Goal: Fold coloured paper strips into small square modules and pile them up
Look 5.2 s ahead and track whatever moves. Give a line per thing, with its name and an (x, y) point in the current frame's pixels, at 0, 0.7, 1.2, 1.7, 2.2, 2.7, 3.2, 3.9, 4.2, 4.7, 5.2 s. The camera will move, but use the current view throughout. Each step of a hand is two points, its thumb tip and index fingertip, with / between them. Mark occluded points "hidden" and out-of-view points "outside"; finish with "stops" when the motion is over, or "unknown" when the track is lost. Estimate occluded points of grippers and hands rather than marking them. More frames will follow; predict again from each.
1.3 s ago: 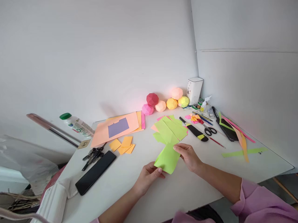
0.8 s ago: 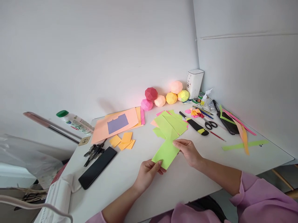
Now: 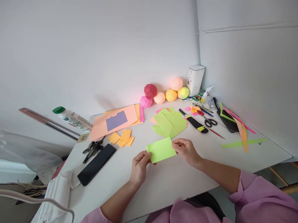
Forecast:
lime green paper strip: (161, 150) (173, 183) (171, 183) (172, 181) (173, 159) (157, 161) (162, 169) (159, 159) (158, 159) (162, 164) (163, 163)
left hand: (150, 153)/(152, 159) (164, 171)/(161, 177) (161, 171)/(157, 177) (163, 166)/(162, 173) (155, 159)/(157, 168) (153, 155)/(164, 154) (160, 162)/(169, 161) (154, 151)/(165, 151) (156, 157)/(161, 152) (160, 168)/(168, 158) (160, 159)/(166, 156)
right hand: (173, 146)/(173, 149) (165, 169)/(164, 169) (172, 157)/(172, 159) (165, 163)/(165, 166) (172, 144)/(173, 148) (167, 174)/(165, 176) (167, 158)/(164, 153) (168, 163)/(165, 166) (164, 168)/(165, 170) (167, 157)/(166, 162) (168, 157)/(167, 161)

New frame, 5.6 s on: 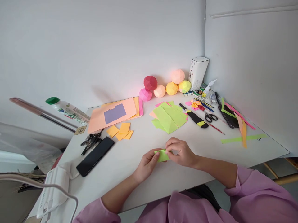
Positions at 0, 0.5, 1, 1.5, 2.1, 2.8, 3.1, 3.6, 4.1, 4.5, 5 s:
left hand: (160, 153)/(165, 150) (158, 152)/(164, 151) (156, 152)/(163, 150) (157, 154)/(164, 151) (161, 155)/(167, 150) (162, 154)/(163, 159) (161, 152)/(162, 159) (160, 153)/(162, 160) (161, 158)/(164, 164) (162, 158)/(163, 163) (158, 152)/(159, 156)
right hand: (167, 151)/(167, 155) (167, 152)/(167, 154) (167, 148)/(162, 148) (167, 150)/(161, 150) (166, 152)/(163, 154) (167, 149)/(166, 152) (168, 146)/(167, 149) (168, 147)/(167, 150) (166, 150)/(166, 153) (166, 150)/(167, 152) (168, 149)/(172, 151)

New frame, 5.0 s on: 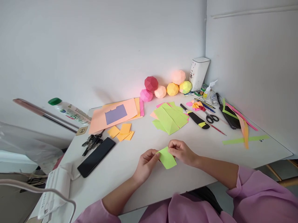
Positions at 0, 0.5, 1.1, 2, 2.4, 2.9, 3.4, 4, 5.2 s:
lime green paper strip: (167, 158) (167, 175) (168, 173) (165, 176) (164, 179) (165, 174) (165, 164) (165, 155) (164, 157)
left hand: (159, 153)/(160, 158) (166, 162)/(162, 168) (166, 161)/(162, 165) (164, 166)/(163, 169) (162, 167)/(160, 170) (165, 162)/(162, 167) (160, 160)/(158, 164) (160, 153)/(157, 149) (161, 155)/(162, 155)
right hand: (169, 150)/(173, 152) (166, 161)/(167, 161) (167, 159)/(169, 162) (168, 162)/(169, 164) (171, 159)/(172, 161) (165, 159)/(168, 164) (168, 151)/(169, 155) (169, 144)/(168, 147) (167, 152)/(169, 156)

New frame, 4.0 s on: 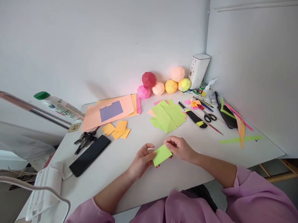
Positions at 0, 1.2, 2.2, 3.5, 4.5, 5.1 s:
lime green paper strip: (162, 155) (160, 157) (159, 151) (158, 149) (120, 131) (120, 131)
left hand: (157, 152)/(154, 148) (158, 155)/(159, 154) (161, 158)/(160, 163) (160, 157)/(159, 159) (146, 141)/(147, 139) (145, 138)/(151, 138)
right hand: (167, 144)/(165, 147) (164, 152)/(166, 155) (164, 159)/(160, 146) (168, 153)/(162, 142) (170, 136)/(168, 134) (169, 135)/(166, 133)

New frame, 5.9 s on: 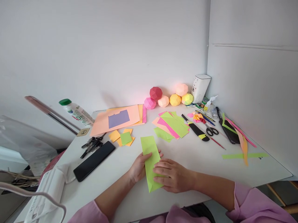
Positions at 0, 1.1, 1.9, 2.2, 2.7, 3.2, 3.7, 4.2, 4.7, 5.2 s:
lime green paper strip with diagonal creases: (152, 164) (162, 170) (161, 173) stops
left hand: (152, 153)/(159, 152) (158, 159)/(159, 161) (160, 162)/(163, 162) (159, 161)/(162, 163) (158, 160)/(162, 163) (157, 159)/(159, 162) (156, 159)/(160, 161) (157, 159)/(159, 162) (157, 159)/(160, 161) (158, 160)/(162, 161)
right hand: (162, 184)/(155, 182) (165, 162)/(167, 162) (164, 163)/(171, 167) (164, 163)/(170, 167) (164, 163)/(170, 168) (164, 163)/(168, 165) (164, 162)/(167, 165) (164, 162)/(167, 165) (165, 161)/(163, 161) (165, 161)/(163, 163)

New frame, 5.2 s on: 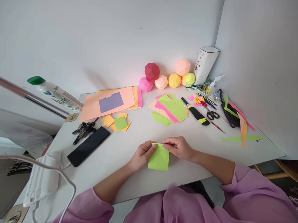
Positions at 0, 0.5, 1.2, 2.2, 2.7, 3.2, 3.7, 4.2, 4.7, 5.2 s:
lime green paper strip with diagonal creases: (159, 157) (160, 162) (167, 148) (169, 143) (167, 145) (167, 141) (168, 142) (167, 142) (167, 141) (166, 139)
left hand: (156, 145)/(161, 146) (159, 149)/(163, 150) (159, 147)/(157, 151) (156, 146)/(155, 151) (161, 149)/(160, 152) (158, 146)/(155, 151) (155, 146)/(156, 153) (160, 150)/(159, 157) (161, 150)/(158, 153) (161, 149)/(160, 152)
right hand: (164, 146)/(162, 148) (163, 149)/(162, 149) (172, 136)/(173, 139) (175, 132)/(176, 135) (175, 133)/(175, 136) (177, 131)/(177, 134) stops

